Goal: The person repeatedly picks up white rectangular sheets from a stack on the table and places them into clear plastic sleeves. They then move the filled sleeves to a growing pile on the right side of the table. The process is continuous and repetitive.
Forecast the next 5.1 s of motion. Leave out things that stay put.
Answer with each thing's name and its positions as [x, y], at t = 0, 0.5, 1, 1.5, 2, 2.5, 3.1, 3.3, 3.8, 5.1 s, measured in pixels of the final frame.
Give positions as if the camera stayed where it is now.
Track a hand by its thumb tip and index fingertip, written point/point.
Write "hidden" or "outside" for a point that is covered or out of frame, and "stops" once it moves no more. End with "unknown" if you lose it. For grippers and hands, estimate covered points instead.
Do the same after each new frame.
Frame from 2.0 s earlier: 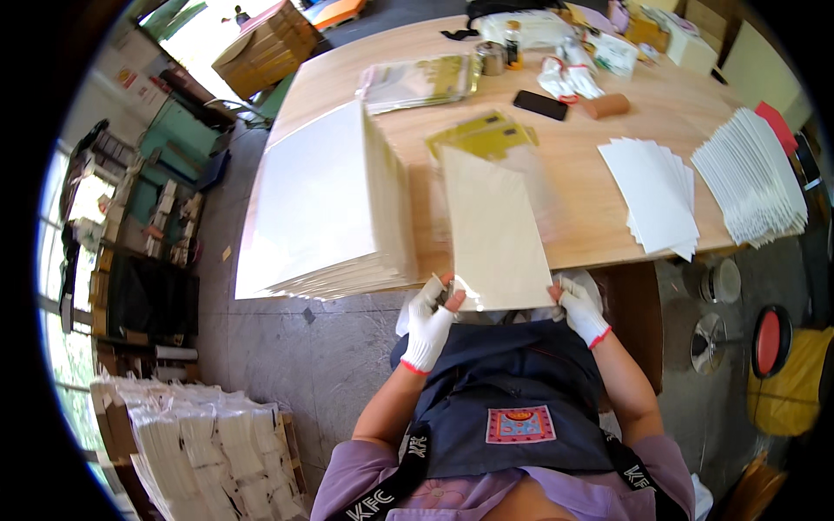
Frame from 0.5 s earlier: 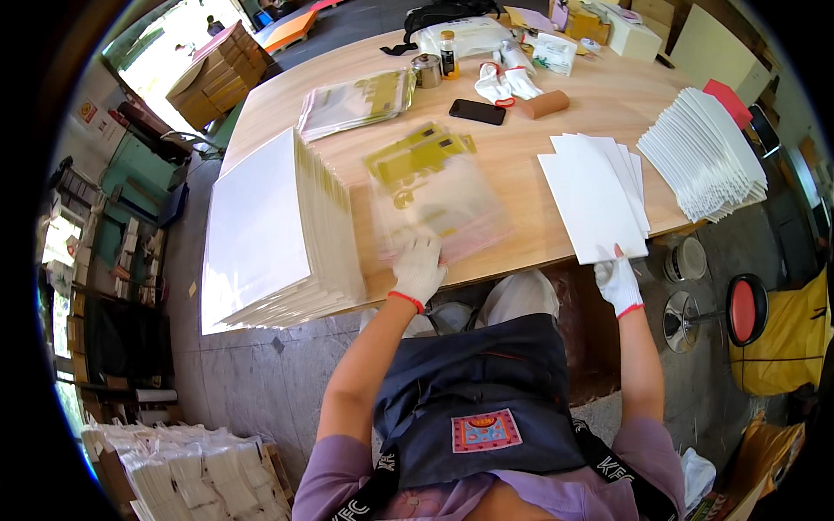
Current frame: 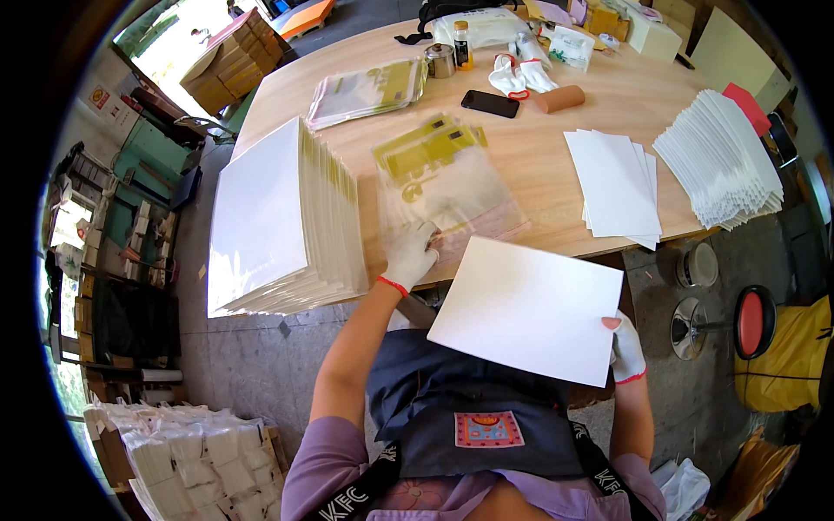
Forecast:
white rectangular sheet: [528, 309] [525, 277] [503, 283] [476, 268] [482, 290] [473, 262] [460, 212] [460, 211] [462, 223] [343, 204]
clear plastic sleeve with yellow header: [446, 193] [441, 187] [436, 187] [433, 190] [434, 193] [463, 246] [455, 202] [455, 202] [457, 212] [343, 199]
left hand: [430, 246]/[434, 236] [426, 244]/[440, 236] [444, 261]/[423, 247] [459, 295]/[483, 286] [430, 281]/[447, 267] [486, 314]/[489, 305] [436, 297]/[442, 297] [443, 297]/[452, 297] [436, 304]/[441, 308] [280, 329]/[269, 303]
right hand: [609, 319]/[590, 310] [582, 318]/[571, 302] [564, 328]/[551, 322] [521, 318]/[518, 311] [540, 338]/[533, 333] [513, 312]/[505, 306] [453, 300]/[455, 294] [455, 300]/[459, 292] [600, 271]/[598, 269] [437, 260]/[434, 271]

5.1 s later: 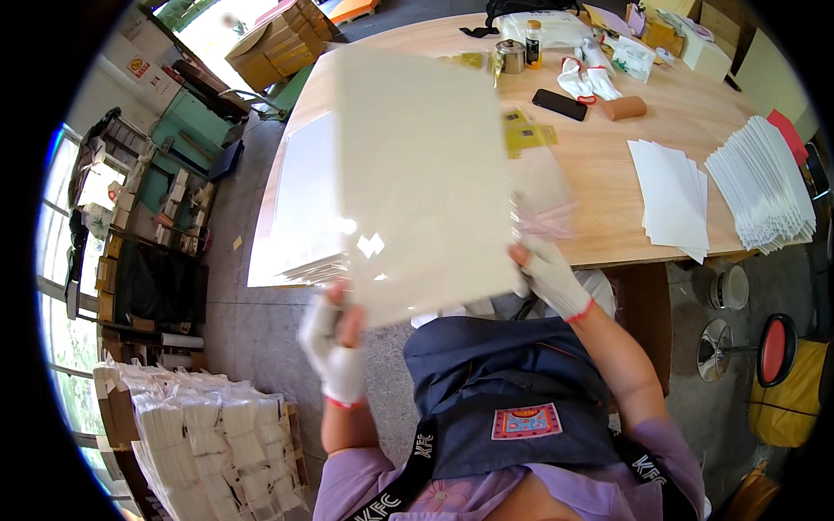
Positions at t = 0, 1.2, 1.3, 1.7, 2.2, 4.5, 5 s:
white rectangular sheet: [424, 182] [330, 188] stops
clear plastic sleeve with yellow header: [424, 177] [330, 188] stops
white rectangular sheet: [666, 194] [672, 193] [666, 200] [645, 248] [580, 275] [513, 224] [506, 230]
clear plastic sleeve with yellow header: [537, 182] [519, 187] [515, 183] [511, 178] [513, 171] [507, 212] [503, 218]
left hand: [353, 302]/[342, 275] [502, 256]/[504, 235] [506, 251]/[509, 233] [486, 233]/[494, 221] [483, 230]/[491, 221] [468, 304]/[471, 306] [471, 293]/[465, 290]
right hand: [512, 247]/[506, 259] [674, 233]/[673, 236] [672, 242]/[671, 242] [677, 299]/[670, 283] [625, 326]/[615, 311] [649, 335]/[653, 335] [570, 281]/[575, 278]

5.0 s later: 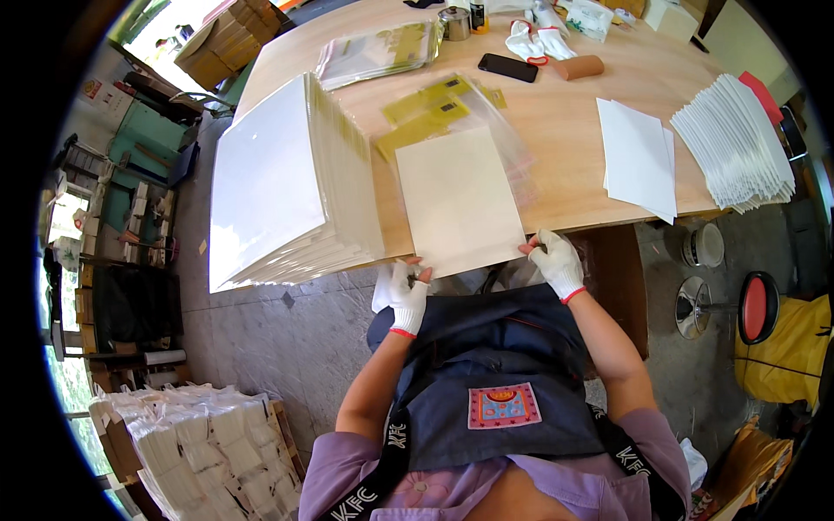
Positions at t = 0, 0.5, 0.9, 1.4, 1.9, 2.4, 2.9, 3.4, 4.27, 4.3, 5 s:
white rectangular sheet: [460, 202] [406, 183] [267, 176] stops
clear plastic sleeve with yellow header: [455, 190] [405, 176] [267, 176] stops
white rectangular sheet: [635, 155] [635, 155] [635, 155] [635, 155] [644, 155] [610, 181] [548, 258] [533, 243] [493, 226] [486, 217] [448, 188]
clear plastic sleeve with yellow header: [480, 120] [480, 120] [480, 120] [480, 120] [480, 120] [472, 148] [451, 149] [442, 147] [464, 201] [462, 201] [410, 187]
left hand: [429, 270]/[422, 269] [348, 291]/[335, 259] [220, 267]/[211, 249] [385, 306]/[385, 293] [475, 248]/[473, 223] [446, 225]/[452, 211] [432, 225]/[434, 218] [431, 222]/[445, 209] [479, 267]/[495, 259] [484, 270]/[498, 263] [441, 275]/[450, 278]
right hand: [532, 251]/[537, 247] [493, 240]/[494, 254] [333, 188]/[349, 205] [648, 214]/[646, 210] [611, 198]/[619, 192] [626, 231]/[613, 243] [627, 269]/[612, 255] [599, 280]/[589, 265] [546, 277]/[537, 273] [541, 269]/[530, 265] [456, 279]/[461, 272]

